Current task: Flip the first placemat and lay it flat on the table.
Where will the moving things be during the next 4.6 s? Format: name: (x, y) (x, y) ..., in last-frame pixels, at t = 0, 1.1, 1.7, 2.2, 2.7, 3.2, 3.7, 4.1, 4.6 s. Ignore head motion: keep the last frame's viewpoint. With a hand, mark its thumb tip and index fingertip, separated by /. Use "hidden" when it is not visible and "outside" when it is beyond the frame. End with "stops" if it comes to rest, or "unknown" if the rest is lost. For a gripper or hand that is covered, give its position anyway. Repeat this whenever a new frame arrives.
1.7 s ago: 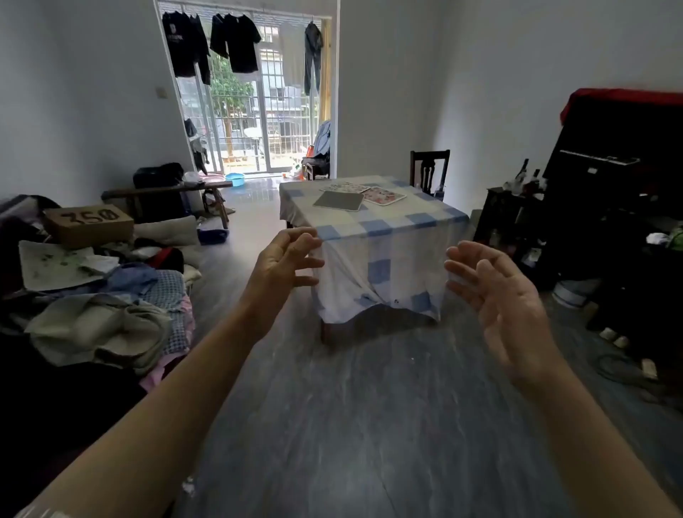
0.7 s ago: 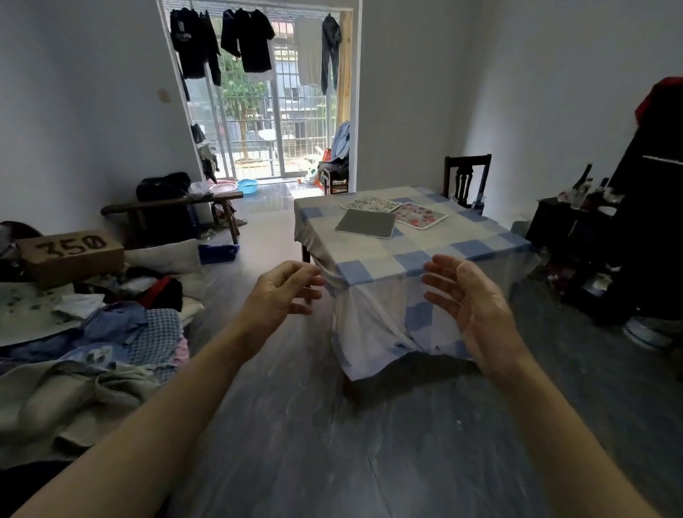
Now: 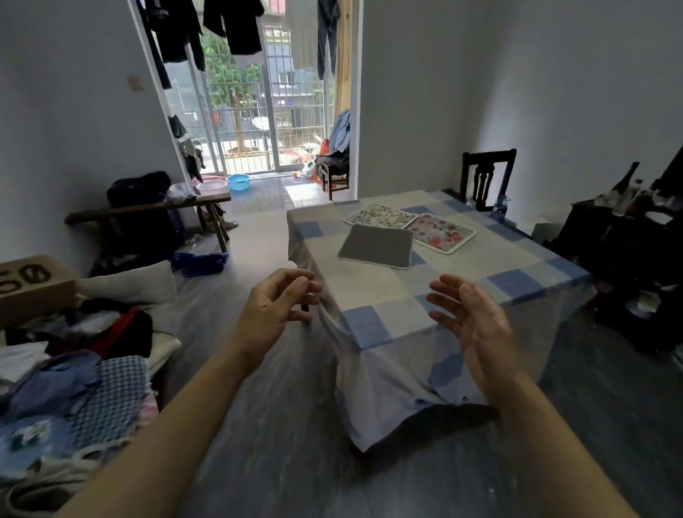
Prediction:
white floral placemat with gray backing: (377, 246) (377, 246) (377, 246) (377, 246) (377, 246) (377, 246) (377, 244) (379, 227) (372, 213)
left hand: (302, 279)/(313, 278) (309, 178)/(314, 182) (323, 189)/(330, 193) (339, 199)/(342, 200) (354, 221)/(355, 222) (358, 254)/(359, 250) (356, 254)/(355, 251) (358, 227)/(358, 228) (352, 208)/(352, 210)
right hand: (459, 285)/(438, 277) (376, 192)/(373, 194) (367, 194)/(366, 196) (380, 212)/(379, 212) (384, 232)/(388, 228) (378, 264)/(383, 259) (383, 262)/(383, 258) (386, 230)/(387, 234) (379, 211)/(382, 214)

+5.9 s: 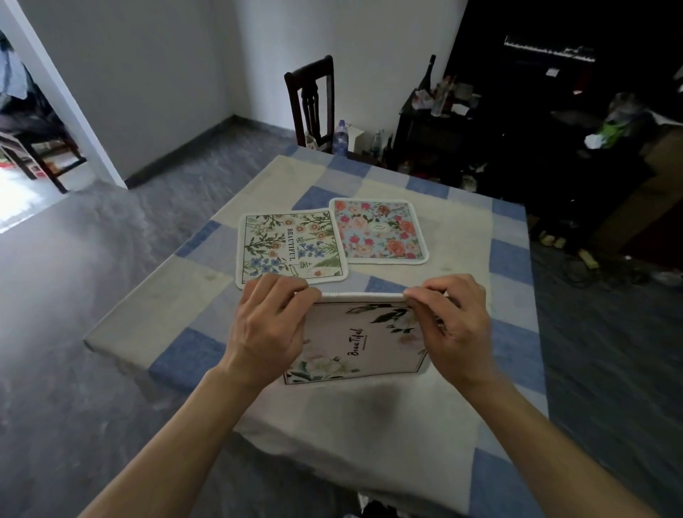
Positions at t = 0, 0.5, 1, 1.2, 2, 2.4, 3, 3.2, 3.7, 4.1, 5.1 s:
white floral placemat with gray backing: (357, 342) (346, 339) (348, 315) (350, 318) (347, 322) (347, 321) (347, 321) (347, 321) (348, 319) (344, 316) (318, 343)
left hand: (303, 297)/(310, 288) (302, 285)/(305, 281) (317, 268)/(326, 264) (328, 265)/(335, 262) (325, 274)/(326, 259) (313, 296)/(313, 281) (307, 362)/(311, 344) (308, 373)/(315, 354) (304, 369)/(307, 362) (293, 358)/(293, 355) (253, 390)/(254, 388)
right hand: (415, 295)/(413, 286) (414, 299)/(412, 288) (397, 272)/(394, 270) (395, 276)/(393, 274) (385, 280)/(386, 266) (386, 314)/(389, 298) (363, 393)/(364, 372) (363, 390)/(362, 372) (365, 389)/(363, 377) (367, 390)/(360, 375) (330, 422)/(328, 417)

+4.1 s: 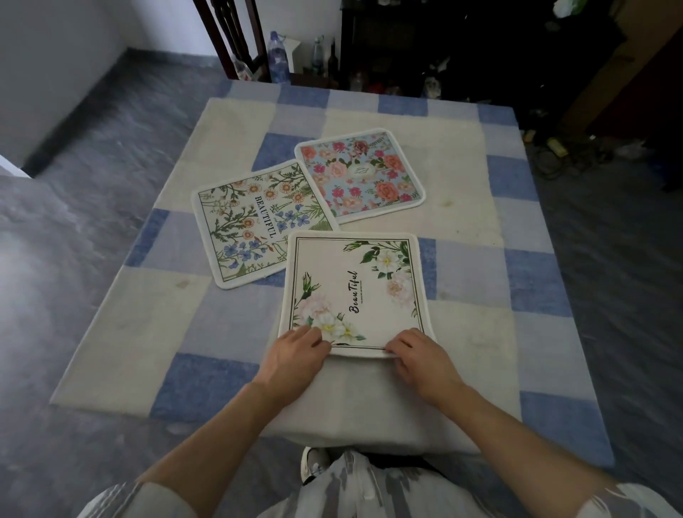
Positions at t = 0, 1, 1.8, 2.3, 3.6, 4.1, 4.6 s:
white floral placemat with gray backing: (355, 292) (336, 334) (347, 350) (346, 347) (352, 346) (350, 345) (357, 359)
left hand: (316, 360)/(315, 359) (284, 412)/(284, 412) (284, 447)/(294, 432) (291, 433)/(295, 427) (277, 375)/(256, 369) (268, 384)/(265, 374) (279, 332)/(282, 315)
right hand: (404, 369)/(393, 357) (377, 419)/(375, 415) (384, 444)/(384, 443) (383, 440)/(380, 435) (291, 342)/(270, 322) (283, 322)/(274, 318) (325, 301)/(316, 293)

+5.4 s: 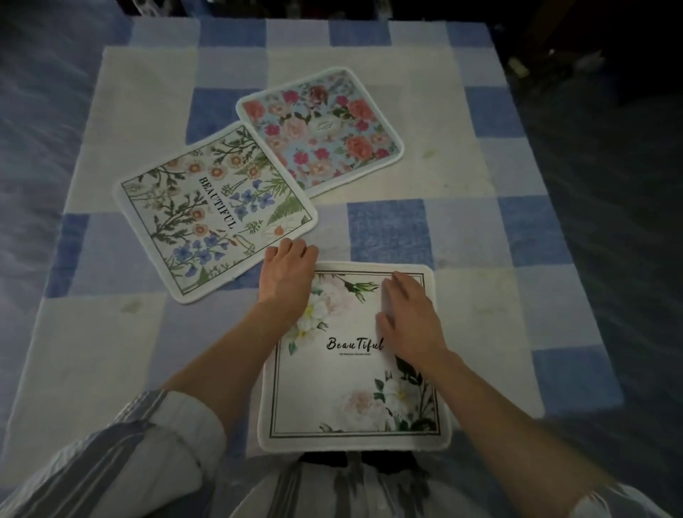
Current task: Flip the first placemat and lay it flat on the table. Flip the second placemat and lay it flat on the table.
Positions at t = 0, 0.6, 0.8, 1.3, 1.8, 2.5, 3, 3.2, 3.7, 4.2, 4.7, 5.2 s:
white floral placemat with gray backing: (355, 346) (355, 347) (355, 347) (355, 347) (355, 336) (363, 328) stops
left hand: (296, 276)/(307, 262) (308, 352)/(307, 332) (321, 387)/(314, 358) (348, 460)/(344, 427) (331, 441)/(333, 437) (296, 427)/(294, 430) (302, 440)/(303, 441) (309, 438)/(304, 419) (313, 436)/(306, 425) (312, 423)/(305, 410) (340, 414)/(338, 402) (406, 375)/(396, 356)
right hand: (383, 311)/(389, 279) (390, 362)/(391, 327) (395, 393)/(396, 358) (415, 458)/(406, 414) (424, 429)/(423, 425) (426, 431)/(423, 427) (435, 430)/(432, 426) (430, 427)/(433, 409) (432, 422)/(431, 392) (429, 422)/(436, 386) (458, 430)/(479, 390) (541, 439)/(570, 399)

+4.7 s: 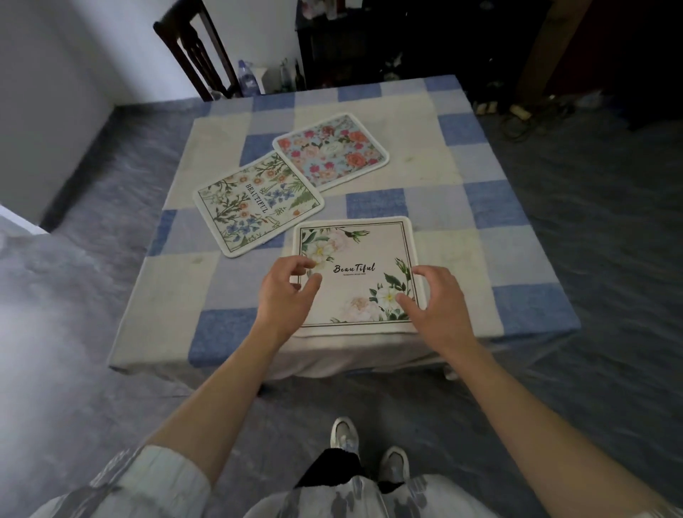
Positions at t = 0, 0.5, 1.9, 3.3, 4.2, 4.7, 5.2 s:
left hand: (316, 274)/(315, 266) (357, 251)/(354, 244) (578, 181)/(571, 176) (524, 97)/(514, 98) (466, 74)/(459, 77) (406, 98)/(402, 100) (379, 113)/(375, 118)
right hand: (398, 294)/(413, 269) (444, 281)/(459, 251) (670, 182)/(673, 159) (568, 75)/(561, 63) (478, 44)/(465, 36) (417, 60)/(404, 56) (380, 91)/(365, 89)

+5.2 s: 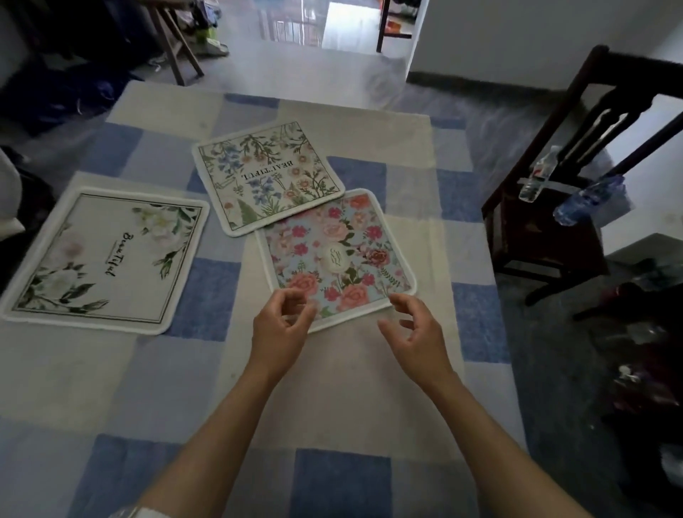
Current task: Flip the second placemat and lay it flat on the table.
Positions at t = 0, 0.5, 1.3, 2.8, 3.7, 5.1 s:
light blue placemat with pink roses: (335, 256) (335, 256) (332, 255) (279, 417) (275, 418) (289, 411)
left hand: (314, 304)/(306, 297) (325, 330)/(323, 313) (313, 312)/(311, 312) outside (203, 497)/(196, 481) (223, 334)/(223, 324)
right hand: (380, 319)/(388, 294) (374, 326)/(376, 300) (379, 305)/(378, 301) (320, 514)/(318, 513) (298, 507)/(311, 464) (305, 331)/(305, 311)

